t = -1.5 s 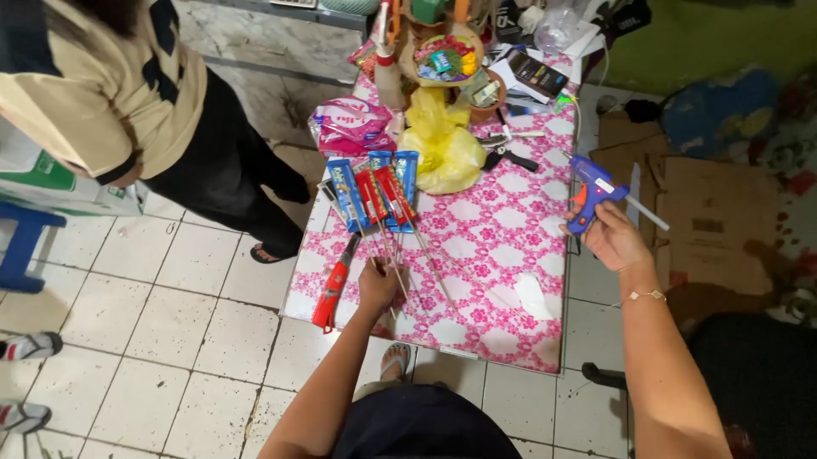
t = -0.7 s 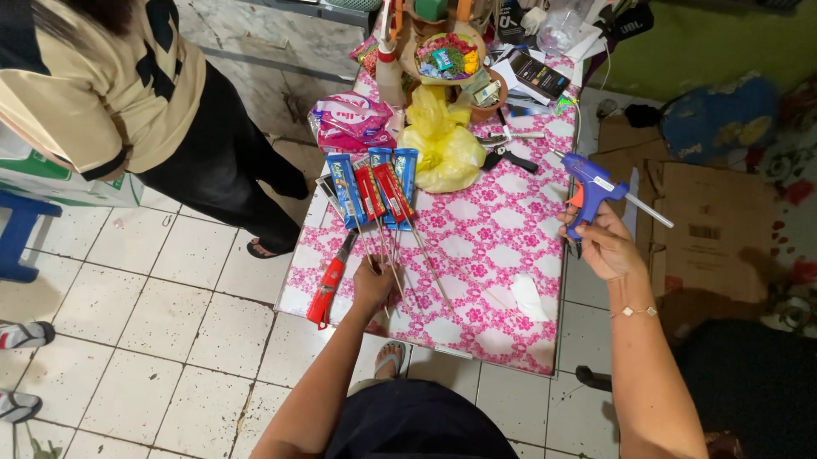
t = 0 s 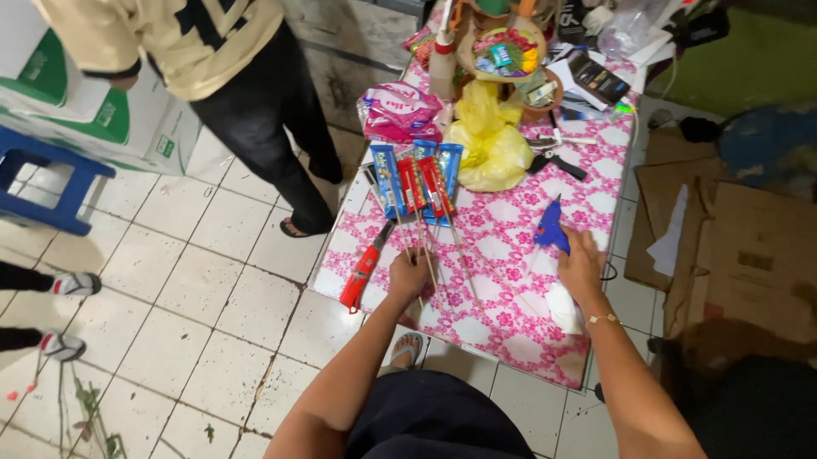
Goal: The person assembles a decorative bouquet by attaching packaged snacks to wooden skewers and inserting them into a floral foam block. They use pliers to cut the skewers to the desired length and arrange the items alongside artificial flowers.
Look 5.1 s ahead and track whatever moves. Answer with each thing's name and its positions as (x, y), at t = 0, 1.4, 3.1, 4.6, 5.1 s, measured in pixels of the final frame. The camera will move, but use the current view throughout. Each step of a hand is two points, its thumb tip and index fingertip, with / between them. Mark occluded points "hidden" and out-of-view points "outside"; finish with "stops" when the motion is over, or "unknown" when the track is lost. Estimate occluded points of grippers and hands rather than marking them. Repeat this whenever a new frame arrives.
bunch of snack packets on skewers: (416, 185) (425, 171) outside hidden hidden
left hand: (429, 260)/(434, 257) (429, 244)/(444, 247) outside unknown
right hand: (560, 252)/(559, 225) (435, 256)/(431, 247) outside outside outside

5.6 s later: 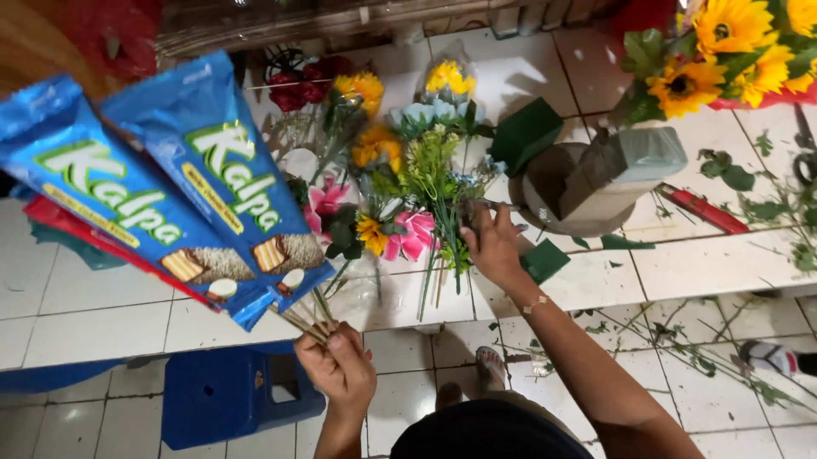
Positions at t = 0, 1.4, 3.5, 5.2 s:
bunch of snack packets on skewers: (185, 198) (184, 216) (373, 168) hidden
small green foam block: (544, 261) (511, 253) (464, 164) hidden
blue plastic stool: (232, 393) (232, 393) (232, 393) (182, 392)
left hand: (338, 334)/(336, 335) (327, 328)/(321, 325) (456, 345)/(459, 330) (184, 411)/(172, 400)
right hand: (464, 230)/(478, 206) (531, 262)/(503, 236) (603, 416)/(601, 421) (268, 377)/(277, 379)

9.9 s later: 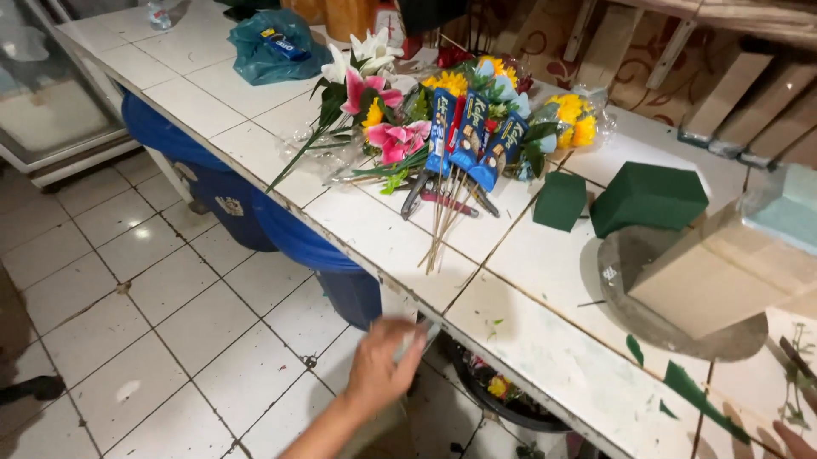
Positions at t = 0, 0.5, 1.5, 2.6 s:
single blue Kalpa packet on a skewer: (440, 133) (444, 136) outside (487, 388)
left hand: (421, 342)/(425, 334) (438, 190)/(438, 197) outside outside/(482, 414)

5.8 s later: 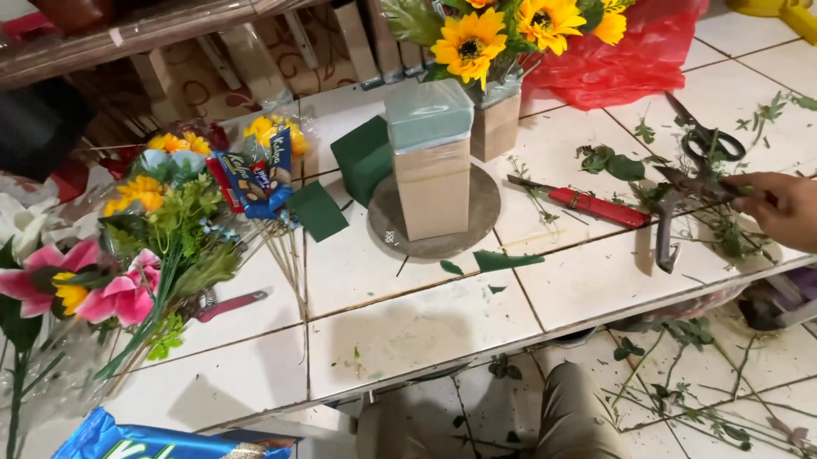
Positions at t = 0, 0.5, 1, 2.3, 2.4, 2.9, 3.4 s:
single blue Kalpa packet on a skewer: hidden hidden outside outside outside (456, 390) (393, 371)
pink-handled pruning shears: (220, 306) (220, 306) (220, 306) (312, 351) (395, 353) (568, 334) (589, 438)
dark metal pruning shears: (689, 198) (665, 197) stops
red utility knife: (590, 204) (573, 200) hidden (557, 212) stops
right hand: (738, 199)/(729, 180) (600, 214)/(590, 192) (391, 351)/(367, 317) (328, 367)/(331, 370) (415, 374)/(407, 377) (574, 403)/(501, 346) (544, 453)/(554, 424)

